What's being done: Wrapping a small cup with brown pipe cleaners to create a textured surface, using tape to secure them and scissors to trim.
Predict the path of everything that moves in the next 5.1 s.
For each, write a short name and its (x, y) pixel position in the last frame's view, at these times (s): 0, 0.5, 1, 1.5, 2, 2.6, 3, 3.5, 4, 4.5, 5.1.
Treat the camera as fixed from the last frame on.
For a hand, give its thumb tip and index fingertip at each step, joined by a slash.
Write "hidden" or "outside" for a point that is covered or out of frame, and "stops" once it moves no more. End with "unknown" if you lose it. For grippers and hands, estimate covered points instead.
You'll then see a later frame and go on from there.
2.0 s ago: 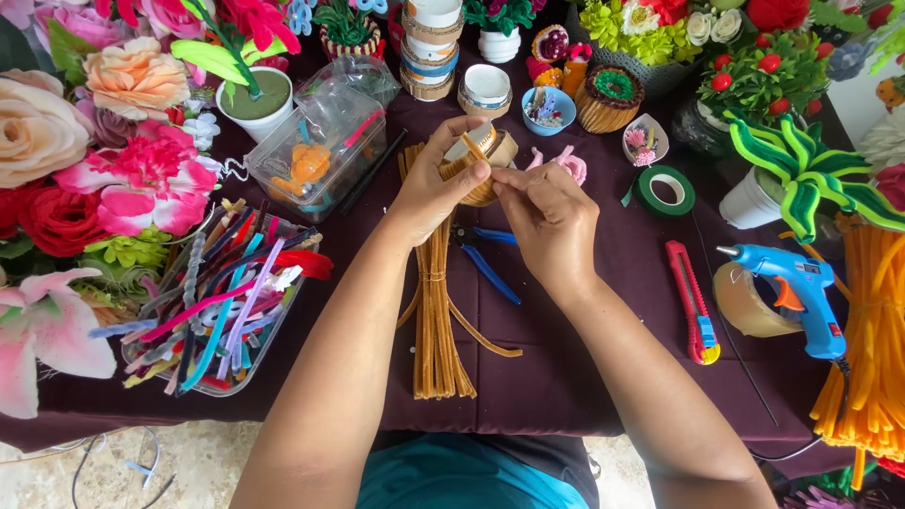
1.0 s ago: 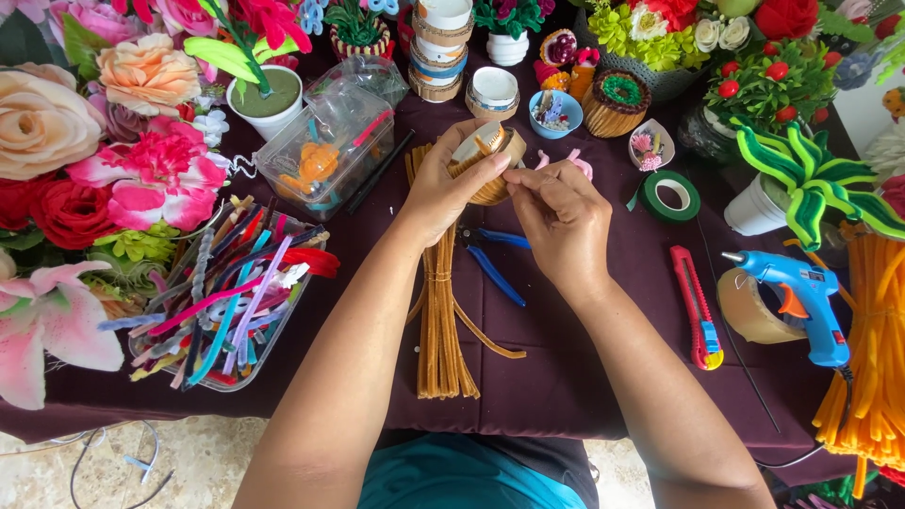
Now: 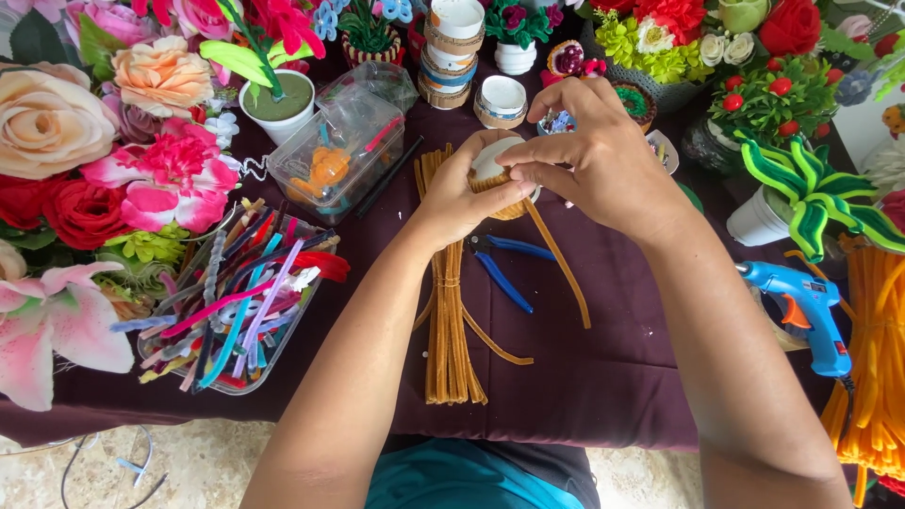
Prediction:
small paper cup wrapped in brown pipe cleaners: (502, 175) (503, 177) (505, 178) (484, 156) (493, 161) (491, 169) (481, 166) (455, 146) (469, 154) stops
blue-handled cutting pliers: (499, 259) (499, 259) (499, 259) (499, 259) (499, 259) (499, 259) (499, 259) (494, 251) (514, 198) stops
single brown pipe cleaner: (552, 246) (553, 259) (556, 270) (506, 166) (513, 169) (516, 178) (556, 160) (542, 102) (558, 116) (571, 127) (565, 131)
left hand: (526, 185)/(519, 145) (533, 198)/(523, 150) (537, 217)/(523, 150) (493, 144)/(483, 122) (482, 142)/(490, 130) (507, 171)/(500, 138) (502, 161)/(489, 130) (472, 137)/(450, 107) (489, 154)/(468, 115) (495, 159)/(474, 118) (495, 160)/(472, 117)
right hand: (516, 167)/(500, 156) (520, 183)/(506, 179) (519, 193)/(520, 191) (512, 177)/(512, 171) (529, 171)/(517, 168) (519, 181)/(516, 181) (539, 169)/(541, 164) (494, 285)/(514, 238) (514, 208)/(496, 201) (514, 194)/(495, 210) (513, 194)/(494, 212)

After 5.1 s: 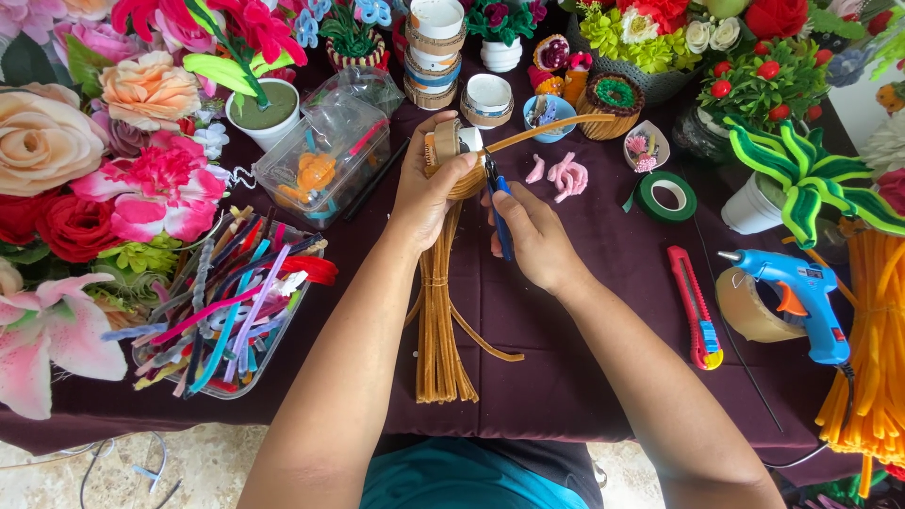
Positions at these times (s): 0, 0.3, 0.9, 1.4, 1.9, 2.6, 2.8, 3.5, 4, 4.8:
small paper cup wrapped in brown pipe cleaners: (454, 157) (455, 157) (427, 144) (473, 164) (485, 170) (487, 159) (489, 161) (478, 160) (464, 153) (476, 160)
blue-handled cutting pliers: (499, 199) (500, 200) (490, 213) (493, 253) stops
single brown pipe cleaner: (547, 127) (556, 124) (517, 187) (517, 187) hidden hidden hidden hidden (503, 180) (497, 164)
left hand: (478, 159)/(454, 117) (479, 161)/(455, 116) (444, 142)/(420, 100) (494, 179)/(479, 125) (508, 189)/(493, 134) (513, 180)/(490, 125) (522, 179)/(496, 119) (498, 164)/(476, 117) (465, 150)/(459, 105) (502, 170)/(476, 117)
right hand: (497, 192)/(480, 211) (499, 191)/(482, 210) (481, 227)/(504, 207) (532, 173)/(515, 173) (516, 183)/(509, 188) (513, 179)/(514, 181) (512, 182)/(514, 183) (528, 175)/(517, 164) (514, 190)/(503, 179) (519, 179)/(510, 167)

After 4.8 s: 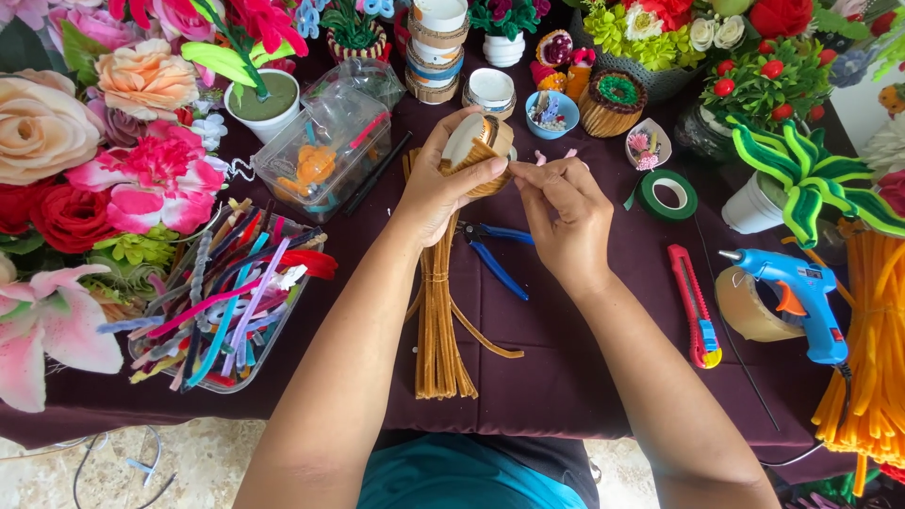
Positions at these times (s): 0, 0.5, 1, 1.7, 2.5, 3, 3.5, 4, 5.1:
small paper cup wrapped in brown pipe cleaners: (478, 156) (479, 156) (481, 162) (502, 205) (505, 203) (475, 157) (482, 164) (479, 172) (451, 143)
blue-handled cutting pliers: (495, 247) (495, 247) (495, 247) (495, 247) (495, 247) (495, 247) (495, 247) (495, 247) (502, 188)
single brown pipe cleaner: (499, 160) (504, 167) (514, 200) (524, 263) (507, 272) (503, 181) (500, 178) (527, 170) (516, 119)
left hand: (504, 165)/(478, 111) (506, 161)/(479, 113) (507, 170)/(491, 125) (528, 227)/(530, 172) (528, 243)/(528, 174) (499, 163)/(486, 122) (467, 123)/(494, 128) (495, 171)/(492, 140) (470, 133)/(447, 109)
right hand: (521, 175)/(512, 163) (523, 177)/(510, 167) (533, 172)/(525, 161) (525, 198)/(517, 188) (520, 227)/(521, 224) (497, 200)/(504, 177) (512, 181)/(502, 182) (524, 176)/(517, 175) (507, 206)/(488, 189)

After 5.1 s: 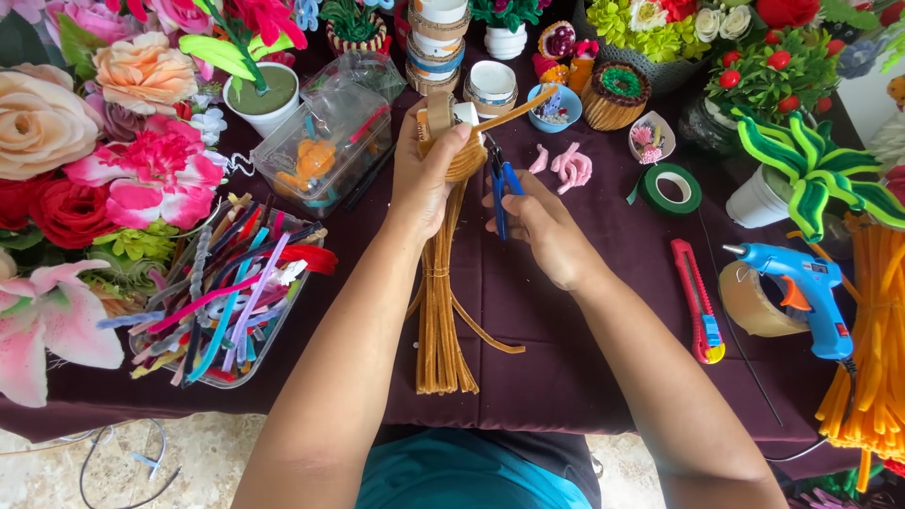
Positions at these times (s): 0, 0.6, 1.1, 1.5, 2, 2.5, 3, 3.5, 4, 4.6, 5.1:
small paper cup wrapped in brown pipe cleaners: (451, 137) (455, 139) (455, 140) (451, 138) (442, 133) (488, 158) (494, 153) (497, 145) (497, 145) (495, 146) (484, 147)
blue-handled cutting pliers: (502, 182) (502, 187) (502, 188) (499, 188) (481, 235) (496, 244) stops
single brown pipe cleaner: (516, 112) (528, 118) (530, 118) (512, 137) (515, 199) stops
left hand: (470, 126)/(447, 102) (476, 132)/(452, 102) (476, 133)/(451, 102) (474, 135)/(447, 102) (456, 124)/(437, 100) (514, 173)/(495, 121) (516, 169)/(493, 113) (530, 169)/(495, 101) (528, 170)/(496, 104) (530, 172)/(497, 105) (503, 149)/(486, 103)
right hand: (508, 201)/(489, 184) (504, 185)/(487, 192) (504, 183)/(485, 195) (503, 185)/(487, 198) (475, 261)/(495, 222) (525, 163)/(519, 163) (526, 161)/(528, 168) (524, 164)/(525, 167) (521, 168)/(525, 171) (521, 165)/(519, 167) (522, 156)/(522, 146)

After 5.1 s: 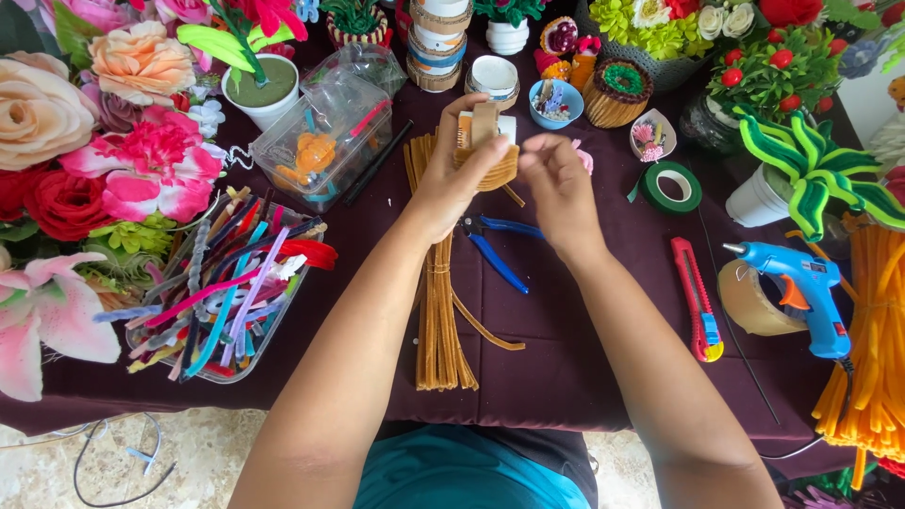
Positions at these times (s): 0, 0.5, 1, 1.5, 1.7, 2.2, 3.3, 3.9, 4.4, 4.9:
small paper cup wrapped in brown pipe cleaners: (486, 144) (477, 144) (485, 155) (490, 161) (492, 162) (490, 162) (494, 166) (495, 166) (501, 190) (505, 202)
single brown pipe cleaner: (513, 195) (527, 145) (515, 155) (506, 159) (502, 159) (496, 160) (503, 162) (506, 165) (517, 198) (523, 226)
left hand: (506, 146)/(489, 100) (491, 156)/(479, 95) (513, 173)/(490, 119) (516, 166)/(497, 126) (512, 163)/(497, 130) (509, 152)/(500, 129) (515, 160)/(508, 136) (508, 152)/(507, 138) (521, 196)/(522, 164) (522, 214)/(526, 170)
right hand: (523, 154)/(524, 144) (543, 160)/(537, 147) (521, 172)/(537, 152) (512, 174)/(528, 156) (514, 175)/(521, 166) (513, 180)/(516, 172) (521, 186)/(518, 175) (531, 185)/(523, 170) (529, 180)/(524, 170) (523, 190)/(521, 178)

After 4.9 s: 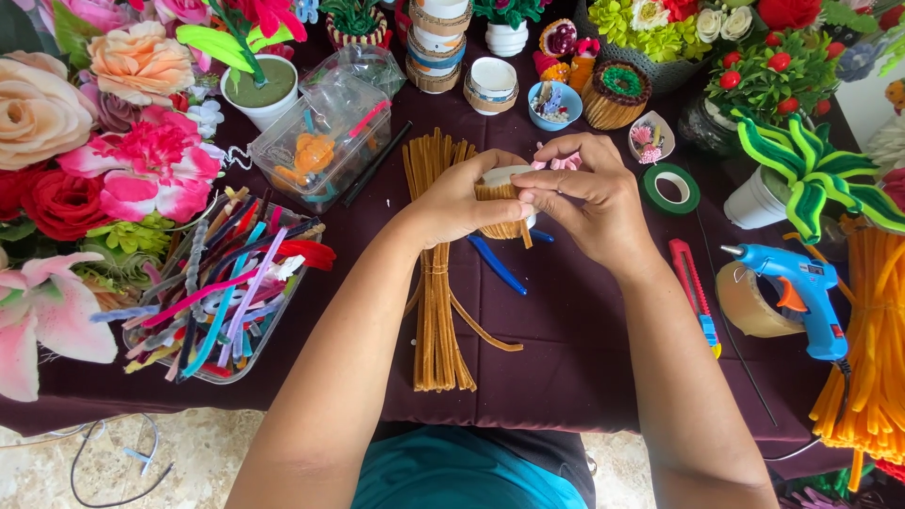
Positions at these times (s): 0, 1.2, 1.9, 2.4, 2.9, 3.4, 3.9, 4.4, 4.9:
small paper cup wrapped in brown pipe cleaners: (505, 201) (483, 157) (493, 154) (499, 155) (492, 137) (493, 137) (496, 140) (498, 142) (475, 141)
single brown pipe cleaner: (523, 225) (506, 174) (507, 163) hidden hidden hidden hidden hidden hidden
left hand: (522, 214)/(526, 170) (503, 160)/(491, 126) (509, 156)/(494, 119) (507, 156)/(507, 132) (522, 161)/(480, 101) (527, 165)/(476, 96) (536, 170)/(486, 102) (533, 176)/(498, 109) (492, 157)/(473, 105)
right hand: (523, 189)/(521, 177) (515, 189)/(523, 170) (522, 170)/(519, 167) (522, 169)/(541, 164) (525, 160)/(532, 162) (528, 165)/(526, 160) (531, 165)/(533, 162) (525, 167)/(524, 167) (514, 179)/(515, 183)

